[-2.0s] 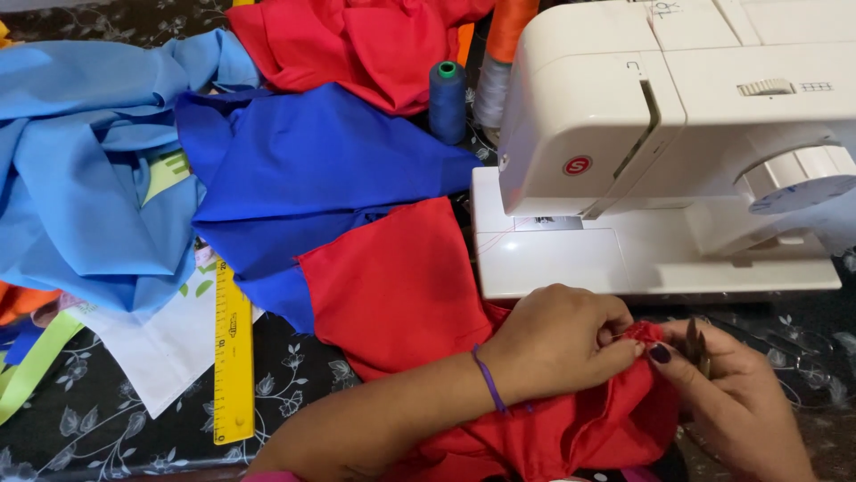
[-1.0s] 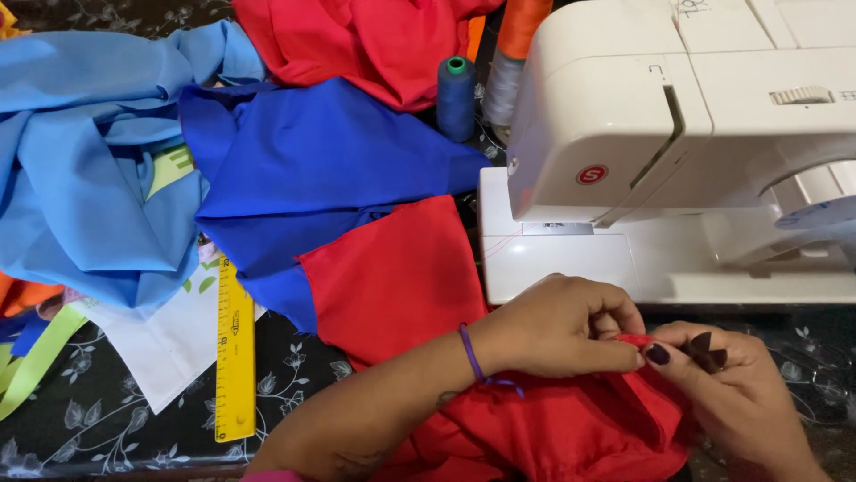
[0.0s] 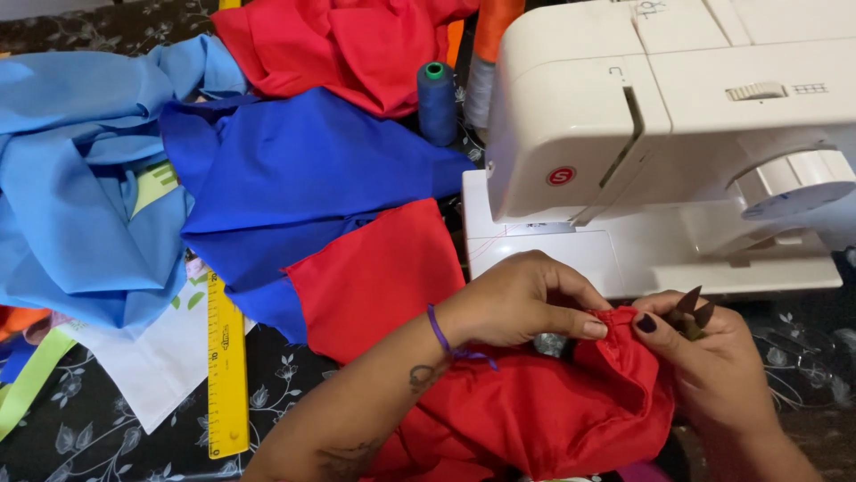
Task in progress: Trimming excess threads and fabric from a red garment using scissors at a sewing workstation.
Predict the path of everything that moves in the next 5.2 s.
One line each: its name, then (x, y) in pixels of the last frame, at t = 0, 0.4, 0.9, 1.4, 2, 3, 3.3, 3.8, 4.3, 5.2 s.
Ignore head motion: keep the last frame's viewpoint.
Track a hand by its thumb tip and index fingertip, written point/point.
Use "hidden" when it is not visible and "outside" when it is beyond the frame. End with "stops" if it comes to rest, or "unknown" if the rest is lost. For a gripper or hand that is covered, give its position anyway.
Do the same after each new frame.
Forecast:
red garment: (495, 375) (493, 374) (493, 373) (492, 370) (488, 371) (478, 369) stops
yellow-green thread snips: (689, 316) (713, 326) (703, 330) (669, 393) (639, 385) (635, 371) stops
left hand: (602, 332)/(613, 320) (605, 322)/(599, 314) (602, 349)/(586, 343) (603, 354)/(593, 346) (609, 356)/(592, 350) (597, 346)/(586, 342) (595, 345)/(585, 341) (593, 349)/(587, 343) (597, 344)/(585, 339) (597, 343)/(584, 338)
right hand: (639, 322)/(632, 315) (653, 327)/(650, 319) (647, 335)/(645, 333) (696, 360)/(647, 418) (638, 359)/(637, 416) (635, 351)/(636, 407) (630, 351)/(632, 405) (625, 353)/(634, 404) (627, 352)/(631, 404) (625, 352)/(627, 403)

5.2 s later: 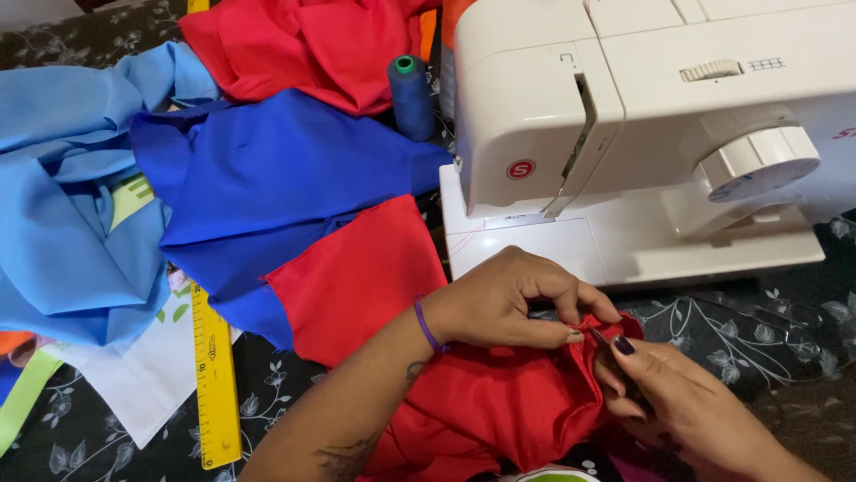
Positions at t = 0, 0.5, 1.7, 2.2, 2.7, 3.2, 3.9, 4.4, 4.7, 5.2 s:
red garment: (461, 372) (460, 373) (461, 373) (461, 373) (462, 375) (468, 386) (470, 397) (469, 394) (477, 397) (498, 404)
yellow-green thread snips: (618, 364) (617, 365) hidden hidden hidden (664, 348) (676, 346) (681, 350) (699, 354) (751, 344)
left hand: (579, 338)/(566, 334) (579, 339)/(566, 336) (581, 337)/(567, 332) (585, 337)/(566, 328) (582, 330)/(570, 322) (605, 347)/(597, 341) (596, 351)/(587, 352) (613, 336)/(603, 342) (618, 338)/(616, 340) (644, 342)/(632, 337)
right hand: (612, 343)/(616, 394) (610, 341)/(619, 392) (610, 339)/(619, 386) (613, 338)/(622, 388) (633, 353)/(629, 387) (622, 348)/(604, 336) (630, 350)/(621, 349) (632, 351)/(622, 348) (641, 352)/(638, 352) (697, 336)/(681, 330)

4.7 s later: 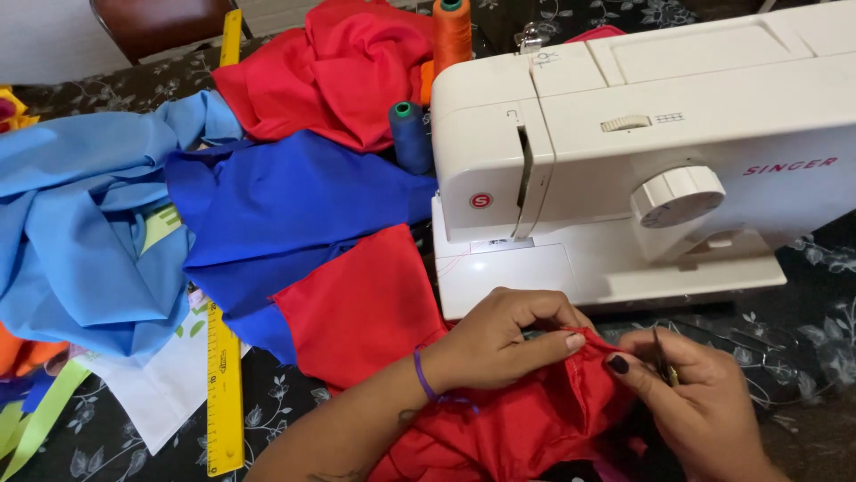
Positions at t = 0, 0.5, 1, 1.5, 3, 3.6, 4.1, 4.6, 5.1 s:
red garment: (461, 399) (458, 389) (458, 376) (449, 370) (525, 353) (559, 338) (588, 346) (586, 362) (553, 390)
yellow-green thread snips: (663, 360) (708, 350) (812, 296) (766, 333) hidden (797, 233) stops
clear plastic box of sewing supplies: hidden hidden hidden (819, 133) (819, 133) (818, 124) (816, 155) outside outside
white Singer sewing machine: (649, 163) (649, 163) (640, 158) (564, 176) (621, 173) stops
left hand: (580, 340)/(582, 344) (603, 343)/(594, 340) (493, 312)/(494, 314) (485, 278)/(485, 284) (811, 278)/(793, 265) (847, 266)/(834, 263) outside outside outside/(849, 346)
right hand: (615, 361)/(613, 362) (666, 346)/(653, 341) (785, 281)/(776, 259) (747, 325)/(726, 292) (769, 228)/(752, 211) (805, 178)/(798, 160) (795, 216)/(797, 219) outside outside

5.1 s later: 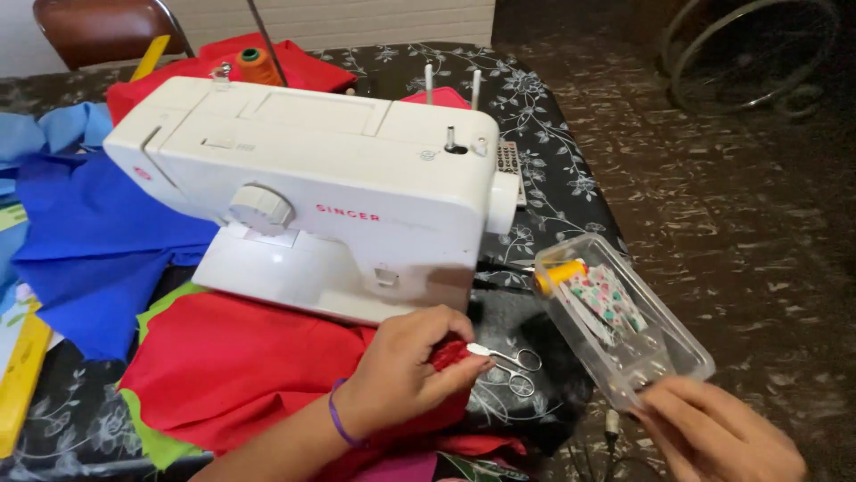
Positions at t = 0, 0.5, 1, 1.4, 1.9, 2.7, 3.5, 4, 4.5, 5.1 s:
red garment: (288, 382) (225, 385) (194, 404) (187, 378) (187, 378) (187, 378) (187, 378) (187, 378) (197, 387) (143, 390)
yellow-green thread snips: (548, 265) (548, 265) (548, 265) (548, 265) (548, 265) (548, 265) (548, 265) hidden hidden (597, 334)
clear plastic box of sewing supplies: (621, 319) (416, 377) (242, 342) (311, 359) (639, 278) (588, 237) stops
white Singer sewing machine: (321, 201) (321, 201) (321, 201) (321, 201) (321, 201) (319, 208) (338, 205) (367, 213) (422, 212) (397, 202)
left hand: (487, 363)/(465, 344) (335, 429)/(353, 288) (220, 393)/(184, 294) (180, 418)/(170, 300) (174, 310)/(189, 299) (223, 301)/(206, 258) (241, 323)/(229, 285) (250, 336)/(246, 295) (180, 348)/(187, 325) (193, 338)/(199, 343)
right hand: (639, 406)/(643, 396) (518, 462)/(510, 451) (324, 380)/(320, 363) (381, 406)/(378, 386) (682, 304)/(683, 303) (446, 318)/(471, 289) (490, 274)/(500, 259) (553, 287)/(551, 301) (551, 302)/(548, 299) (603, 305)/(597, 320)

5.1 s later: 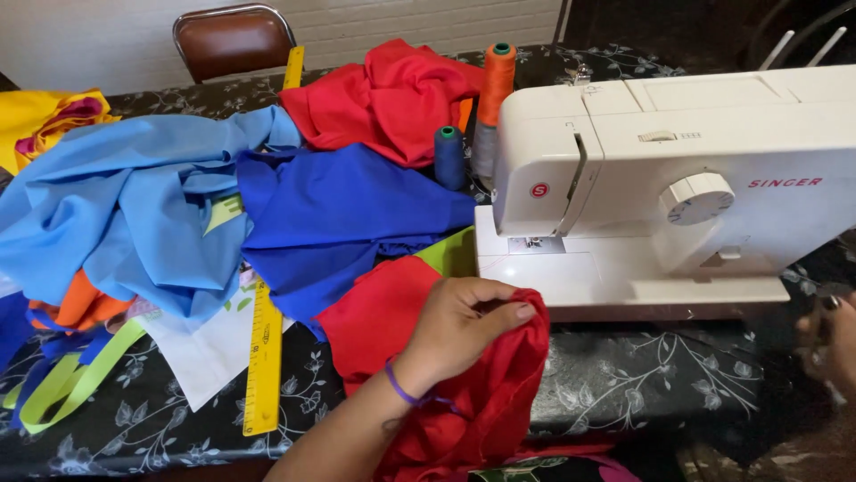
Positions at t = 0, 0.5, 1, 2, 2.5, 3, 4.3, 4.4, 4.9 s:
red garment: (441, 364) (447, 373) (489, 385) (481, 355) (477, 358) (479, 361) (467, 360) (466, 360) (479, 362)
yellow-green thread snips: (819, 328) (603, 343) (674, 320) (633, 299) (628, 297) (644, 301) (623, 322) (621, 326) (627, 311)
left hand: (531, 311)/(530, 316) (566, 307)/(555, 304) (590, 325)/(590, 337) (564, 304)/(551, 304) (566, 316)/(557, 310) (573, 310)/(562, 312) (578, 298)/(565, 290) (595, 322)/(576, 296) (543, 281)/(547, 291)
right hand: (828, 298)/(814, 314) (570, 351)/(564, 334) (640, 323)/(636, 334) (596, 307)/(594, 300) (599, 307)/(594, 306) (607, 317)/(601, 311) (589, 322)/(587, 327) (591, 323)/(591, 334) (597, 323)/(583, 319)

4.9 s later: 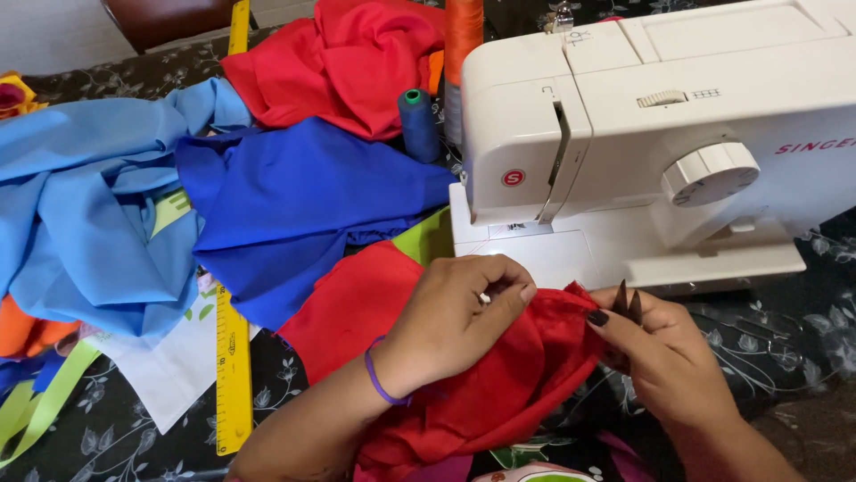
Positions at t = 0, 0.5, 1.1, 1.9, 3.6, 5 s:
red garment: (461, 368) (473, 362) (461, 383) (435, 389) (419, 370) (433, 369)
yellow-green thread snips: (627, 308) (672, 296) (646, 319) (625, 419) (647, 346) hidden
left hand: (525, 288)/(531, 297) (513, 298)/(504, 295) (525, 339)/(520, 285) (523, 318)/(527, 326) (566, 351)/(578, 347) (535, 327)/(548, 306)
right hand: (593, 318)/(576, 313) (635, 304)/(620, 301) (599, 320)/(578, 310) (577, 361)/(582, 360) (604, 340)/(591, 345) unknown

